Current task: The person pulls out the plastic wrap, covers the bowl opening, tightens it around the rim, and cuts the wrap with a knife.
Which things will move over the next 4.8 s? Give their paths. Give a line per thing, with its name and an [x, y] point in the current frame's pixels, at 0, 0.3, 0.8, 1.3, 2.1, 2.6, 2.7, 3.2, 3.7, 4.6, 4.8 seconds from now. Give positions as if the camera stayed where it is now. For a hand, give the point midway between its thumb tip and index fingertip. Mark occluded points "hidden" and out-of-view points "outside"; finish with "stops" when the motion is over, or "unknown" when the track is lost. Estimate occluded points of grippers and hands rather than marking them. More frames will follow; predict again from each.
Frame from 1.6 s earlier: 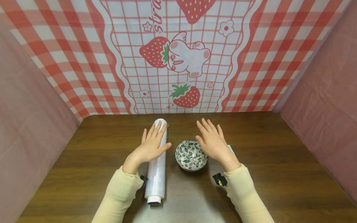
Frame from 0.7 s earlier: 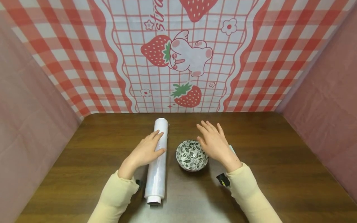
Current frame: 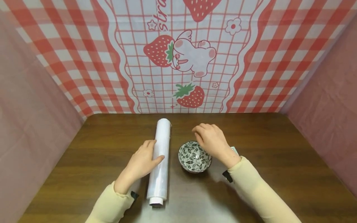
roll of plastic wrap: [161, 160] [161, 160] [161, 160] [160, 159] [165, 152] [166, 151] [166, 151] [171, 148] [173, 143] [177, 139] [178, 137]
left hand: [164, 147] [166, 157] [166, 163] [164, 162] [166, 158] [166, 158] [166, 157] [171, 152] [170, 146] [171, 140] [171, 138]
right hand: [197, 132] [195, 130] [191, 129] [186, 131] [190, 132] [193, 131] [193, 132] [194, 132] [199, 132] [204, 133] [206, 132]

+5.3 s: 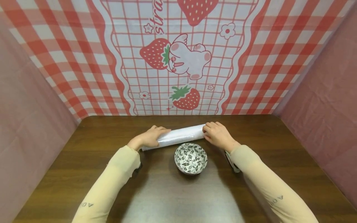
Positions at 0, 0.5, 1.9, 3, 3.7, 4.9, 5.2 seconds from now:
left hand: [168, 136] [170, 133] [174, 132] [166, 134] [184, 136] [171, 133] [165, 135]
right hand: [207, 133] [212, 137] [215, 132] [215, 122] stops

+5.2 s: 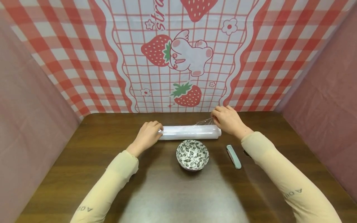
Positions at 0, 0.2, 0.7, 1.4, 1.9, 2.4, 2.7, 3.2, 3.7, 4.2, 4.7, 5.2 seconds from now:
left hand: [167, 132] [167, 134] [165, 128] [166, 124] [164, 128] [163, 128] [163, 128] [163, 127] [162, 124] [163, 120] [163, 116] [163, 113]
right hand: [216, 118] [216, 118] [217, 119] [216, 119] [215, 121] [214, 122] [214, 121] [215, 120] [215, 118] [215, 115] [216, 112] [216, 108]

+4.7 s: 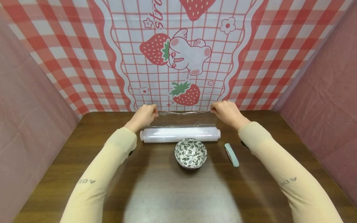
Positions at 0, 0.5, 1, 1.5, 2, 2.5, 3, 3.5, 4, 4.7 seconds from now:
left hand: [161, 115] [162, 111] [162, 107] [164, 102] [164, 98] [164, 94] [163, 99] [162, 120] [163, 140] [160, 157]
right hand: [214, 111] [215, 107] [216, 103] [221, 98] [222, 93] [223, 89] [221, 93] [228, 113] [231, 140] [225, 162]

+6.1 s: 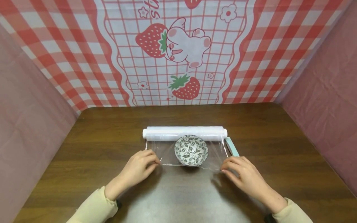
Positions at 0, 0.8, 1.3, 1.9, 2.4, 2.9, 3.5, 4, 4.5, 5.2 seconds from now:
left hand: [163, 164] [163, 171] [165, 167] [174, 161] [177, 159] [176, 157] [172, 155] [174, 152] [179, 154] [181, 155]
right hand: [224, 170] [225, 173] [223, 171] [214, 162] [211, 161] [213, 160] [211, 160] [209, 158] [208, 155] unknown

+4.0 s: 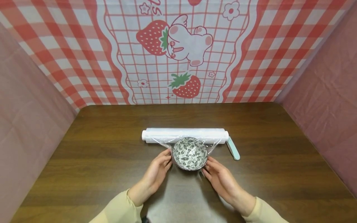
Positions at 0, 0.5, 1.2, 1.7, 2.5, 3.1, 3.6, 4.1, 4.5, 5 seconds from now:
left hand: [175, 151] [179, 153] [181, 155] [181, 156] stops

